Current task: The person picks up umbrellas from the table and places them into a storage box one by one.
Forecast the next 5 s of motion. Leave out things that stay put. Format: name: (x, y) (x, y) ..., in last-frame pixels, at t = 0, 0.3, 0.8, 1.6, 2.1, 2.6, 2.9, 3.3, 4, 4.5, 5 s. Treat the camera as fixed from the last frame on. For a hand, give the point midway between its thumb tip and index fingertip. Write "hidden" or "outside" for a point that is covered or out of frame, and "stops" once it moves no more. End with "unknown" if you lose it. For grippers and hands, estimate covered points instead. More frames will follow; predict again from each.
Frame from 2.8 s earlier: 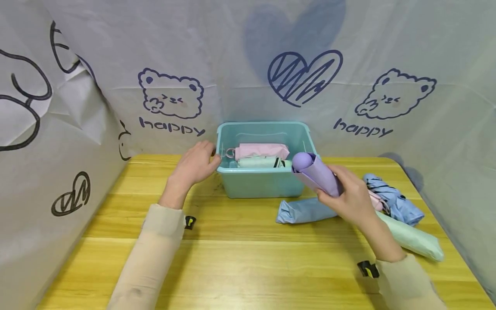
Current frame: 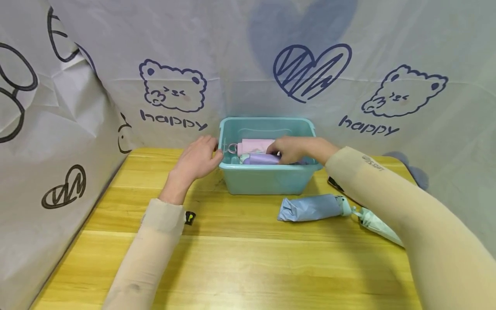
right hand: (271, 161) (272, 161) (273, 162) (271, 147) (295, 154) (309, 178) (307, 191) (308, 203) stops

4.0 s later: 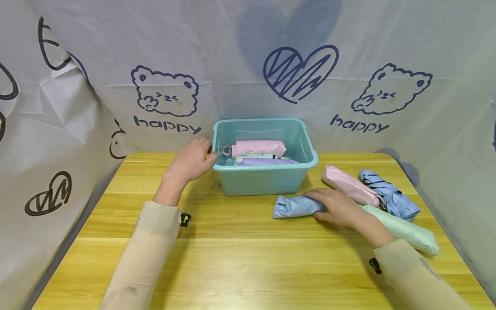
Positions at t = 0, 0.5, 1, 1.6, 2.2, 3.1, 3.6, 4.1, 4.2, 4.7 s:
plain light blue folded umbrella: (308, 206) (308, 205) (306, 202) (306, 192) (304, 174) (283, 143) (273, 138) (263, 139) (263, 139) (259, 151)
right hand: (304, 201) (304, 202) (303, 199) (303, 191) (305, 175) (286, 144) (275, 138) (266, 138) (264, 139) (259, 150)

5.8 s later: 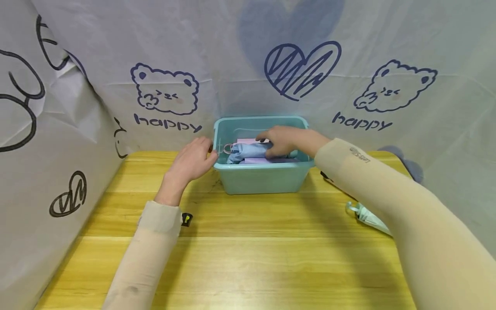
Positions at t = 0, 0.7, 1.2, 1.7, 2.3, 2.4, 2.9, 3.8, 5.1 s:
pink folded umbrella: (354, 190) (354, 190) (354, 190) (354, 190) (354, 190) (354, 190) (353, 184) (354, 184) (356, 172)
right hand: (258, 147) (262, 138) (288, 138) (321, 144) (336, 166) (337, 169) (341, 178) (341, 179) (342, 167)

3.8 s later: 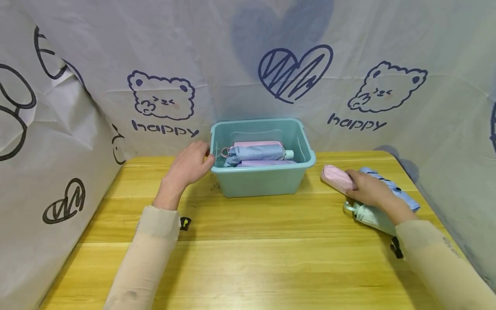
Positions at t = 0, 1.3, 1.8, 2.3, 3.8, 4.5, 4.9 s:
pink folded umbrella: (344, 182) (342, 167) (340, 155) (330, 137) (272, 127) (257, 137) (249, 141)
right hand: (338, 180) (338, 167) (336, 157) (327, 142) (272, 128) (256, 135) (247, 139)

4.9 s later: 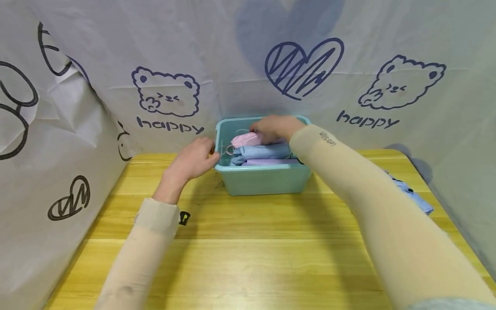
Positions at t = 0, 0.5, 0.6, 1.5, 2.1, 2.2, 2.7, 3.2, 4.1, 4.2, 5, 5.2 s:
mint green folded umbrella: (384, 227) (384, 227) (384, 227) (384, 227) (384, 227) (384, 227) (384, 227) (384, 227) (401, 231) (400, 231) (395, 227) (389, 224)
right hand: (253, 137) (250, 139) (251, 139) (266, 132) (292, 135) (296, 137) (325, 152) (347, 176) (377, 215) (377, 216) (374, 210) (370, 207)

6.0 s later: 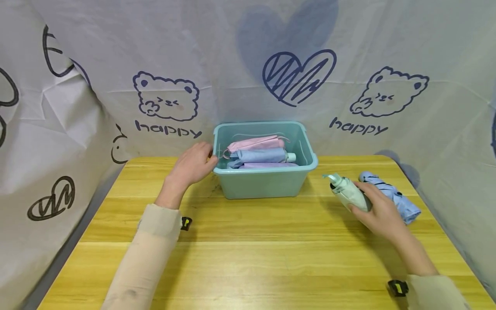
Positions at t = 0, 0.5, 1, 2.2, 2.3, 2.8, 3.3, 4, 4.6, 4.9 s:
mint green folded umbrella: (357, 199) (348, 182) (332, 160) (264, 148) (261, 150) (257, 156) (258, 161) stops
right hand: (344, 193) (336, 177) (321, 158) (259, 149) (256, 150) (250, 156) (249, 162) (248, 160) (258, 147) (273, 144)

